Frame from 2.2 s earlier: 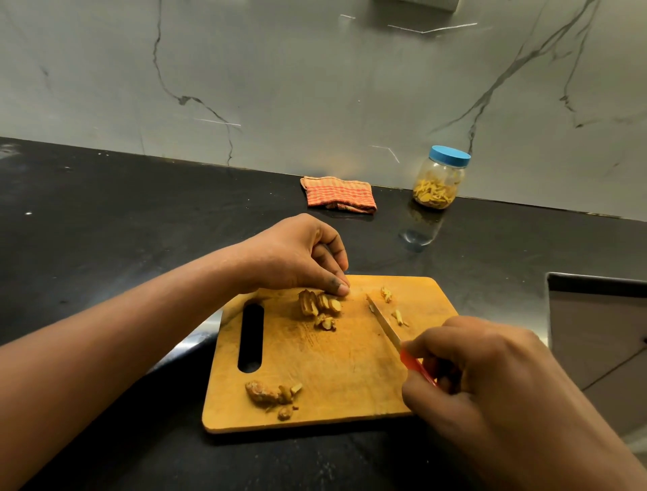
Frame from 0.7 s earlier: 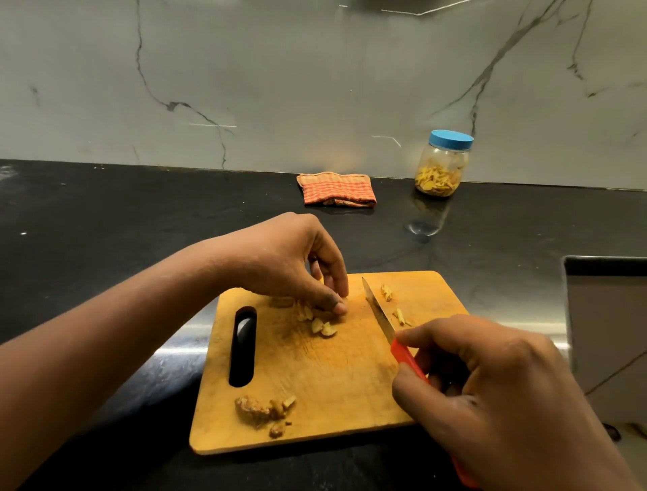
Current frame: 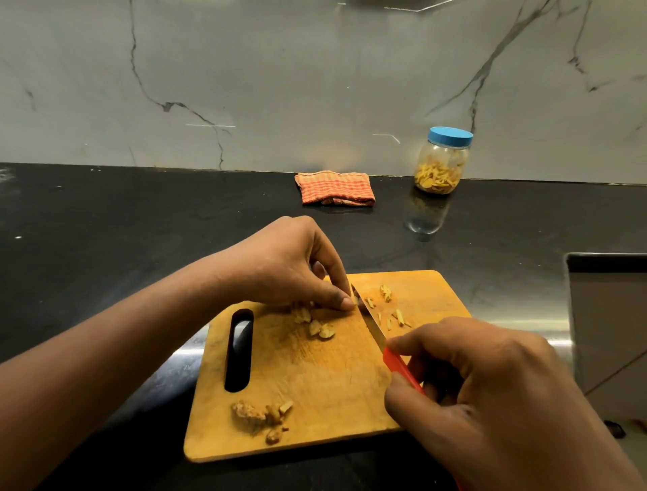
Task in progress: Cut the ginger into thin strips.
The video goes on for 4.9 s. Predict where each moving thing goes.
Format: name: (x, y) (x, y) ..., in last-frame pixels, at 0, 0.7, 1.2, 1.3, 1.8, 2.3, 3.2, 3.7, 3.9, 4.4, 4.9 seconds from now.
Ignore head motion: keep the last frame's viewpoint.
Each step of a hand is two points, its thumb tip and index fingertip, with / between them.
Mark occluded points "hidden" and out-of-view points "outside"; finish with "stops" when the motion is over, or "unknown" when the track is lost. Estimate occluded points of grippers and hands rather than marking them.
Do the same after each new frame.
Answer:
red-handled knife: (389, 353) (389, 340) (391, 343) (388, 343) (380, 348) (395, 347) (368, 334) (389, 348) (376, 346) (368, 345) (385, 364)
right hand: (390, 393)/(372, 368) (393, 370)/(385, 373) (398, 375)/(397, 382) (395, 374)/(396, 379) (386, 387)/(396, 399) (396, 398)/(387, 383) (350, 334)/(353, 324) (389, 385)/(379, 379) (375, 389)/(366, 383) (357, 364)/(340, 336) (387, 410)/(384, 404)

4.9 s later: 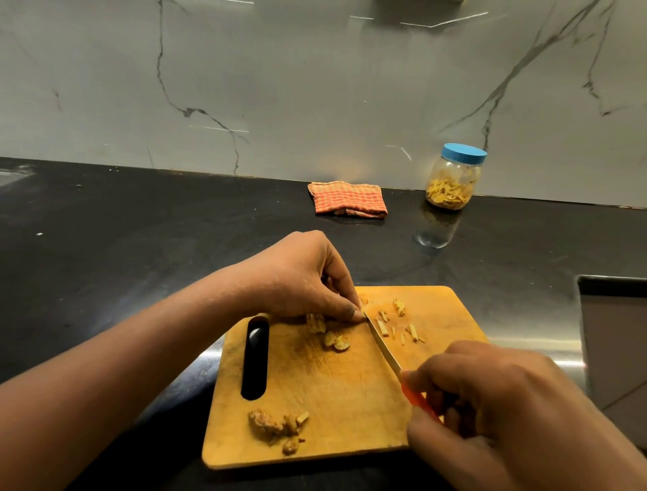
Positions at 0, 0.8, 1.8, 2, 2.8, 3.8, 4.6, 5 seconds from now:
red-handled knife: (403, 381) (398, 359) (403, 360) (394, 362) (385, 362) (408, 363) (421, 377) (401, 378)
thin ginger slice: (365, 314) (360, 311) (359, 314) (359, 313) (359, 312) (361, 297) (362, 294) (363, 302)
left hand: (364, 312)/(365, 310) (354, 305)/(357, 303) (357, 305)/(360, 307) (357, 306)/(361, 308) (356, 308)/(363, 309) (356, 287)/(358, 291) (361, 288)/(382, 287) (361, 298)/(369, 297)
right hand: (406, 427)/(400, 420) (400, 399)/(387, 381) (409, 402)/(393, 386) (397, 404)/(379, 377) (373, 372)/(363, 347) (409, 400)/(396, 373) (429, 419)/(407, 386) (401, 419)/(389, 393)

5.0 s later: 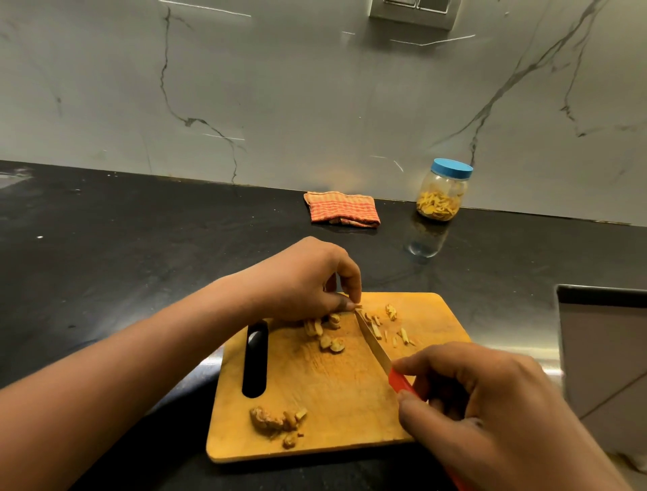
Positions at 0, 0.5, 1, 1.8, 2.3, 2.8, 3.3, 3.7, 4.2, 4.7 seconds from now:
red-handled knife: (393, 376) (410, 368) (381, 360) (380, 350) (373, 351) (372, 351) (378, 352) (387, 352) (386, 352) (384, 359)
left hand: (356, 303)/(363, 302) (350, 308)/(365, 304) (349, 307)/(354, 300) (352, 307)/(356, 288) (351, 309)/(358, 286) (354, 310)/(358, 291) (349, 305)/(358, 289) (343, 306)/(384, 271) (344, 307)/(383, 261) (345, 308)/(384, 267)
right hand: (394, 413)/(382, 390) (408, 407)/(397, 388) (372, 392)/(363, 371) (376, 375)/(363, 352) (368, 363)/(352, 333) (365, 368)/(354, 337) (370, 366)/(359, 343) (383, 372)/(366, 351) (377, 363)/(360, 339) (373, 364)/(361, 344)

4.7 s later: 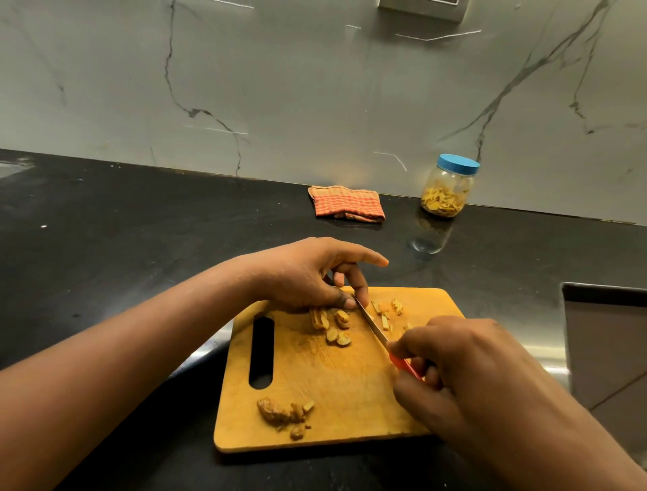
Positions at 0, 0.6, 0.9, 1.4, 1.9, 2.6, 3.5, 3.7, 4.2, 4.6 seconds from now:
red-handled knife: (392, 352) (395, 347) (392, 349) (384, 348) (382, 342) (400, 365) (417, 347) (416, 351) (427, 345) (421, 355)
round ginger slice: (342, 319) (342, 319) (342, 319) (342, 319) (342, 319) (342, 319) (346, 320) (347, 314) (345, 299) (354, 298)
left hand: (351, 302)/(391, 261) (344, 296)/(368, 239) (348, 296)/(364, 239) (350, 296)/(363, 240) (350, 296)/(366, 238) (351, 301)/(374, 253) (355, 322)/(352, 314) (349, 316)/(363, 294) (348, 306)/(358, 298) (358, 301)/(365, 293)
right hand: (382, 357)/(369, 337) (394, 373)/(378, 348) (387, 368)/(371, 340) (377, 356)/(368, 334) (367, 340)/(361, 314) (383, 357)/(371, 322) (415, 370)/(401, 343) (413, 376)/(401, 346) (424, 369)/(415, 342) (424, 376)/(405, 348)

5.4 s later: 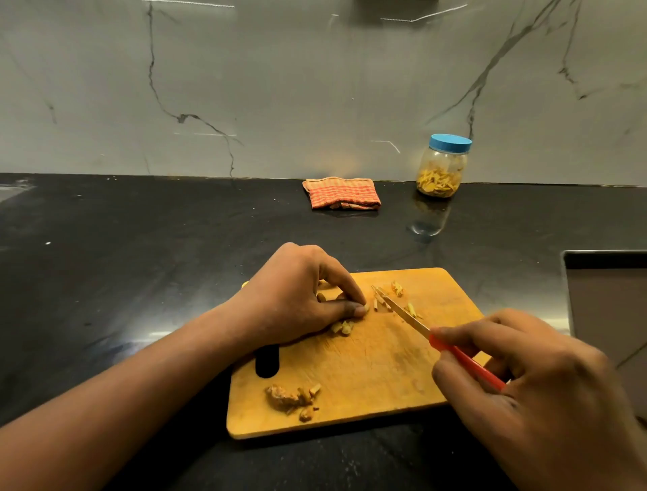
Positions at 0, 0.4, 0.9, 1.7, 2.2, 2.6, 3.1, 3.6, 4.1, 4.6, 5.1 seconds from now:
red-handled knife: (434, 338) (420, 345) (414, 346) (421, 364) (409, 346) (408, 345) (406, 353) (404, 347) (404, 352) (407, 357) (420, 347)
left hand: (367, 308)/(372, 300) (367, 307)/(370, 298) (365, 307)/(371, 299) (362, 307)/(364, 301) (363, 307)/(364, 302) (363, 307)/(365, 300) (363, 306)/(367, 300) (364, 305)/(364, 297) (365, 305)/(367, 302) (364, 306)/(363, 303) (354, 300)/(360, 298)
right hand: (435, 363)/(419, 345) (424, 368)/(405, 352) (418, 370)/(400, 350) (427, 384)/(411, 372) (411, 369)/(399, 353) (411, 364)/(397, 350) (409, 387)/(395, 363) (404, 378)/(390, 358) (407, 380)/(394, 362) (414, 386)/(398, 371) (424, 376)/(411, 360)

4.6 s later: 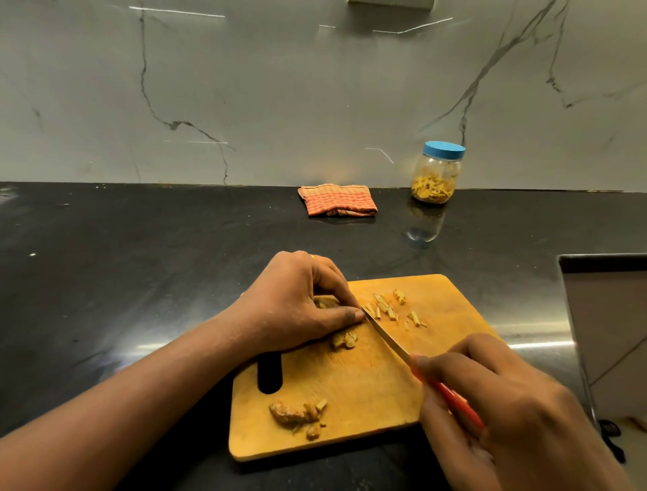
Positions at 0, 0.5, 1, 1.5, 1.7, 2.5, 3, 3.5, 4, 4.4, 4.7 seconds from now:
red-handled knife: (416, 368) (429, 357) (419, 366) (429, 352) (417, 349) (406, 352) (402, 349) (394, 347) (406, 364) (397, 344) (401, 353)
round ginger slice: hidden hidden (341, 310) (342, 311) (345, 310) (359, 311) (360, 309) (358, 312) stops
left hand: (368, 315)/(367, 312) (357, 309)/(364, 307) (339, 292)/(351, 288) (344, 309)/(353, 297) (346, 311)/(354, 302) (364, 310)/(363, 307) (364, 310)/(364, 308) (361, 311)/(360, 308) stops
right hand: (424, 398)/(406, 382) (434, 387)/(420, 371) (424, 397)/(409, 384) (435, 376)/(418, 362) (423, 376)/(409, 357) (406, 379)/(395, 354) (401, 376)/(392, 351) (388, 375)/(382, 359) (407, 397)/(396, 370) (395, 369)/(389, 356) (403, 381)/(394, 357)

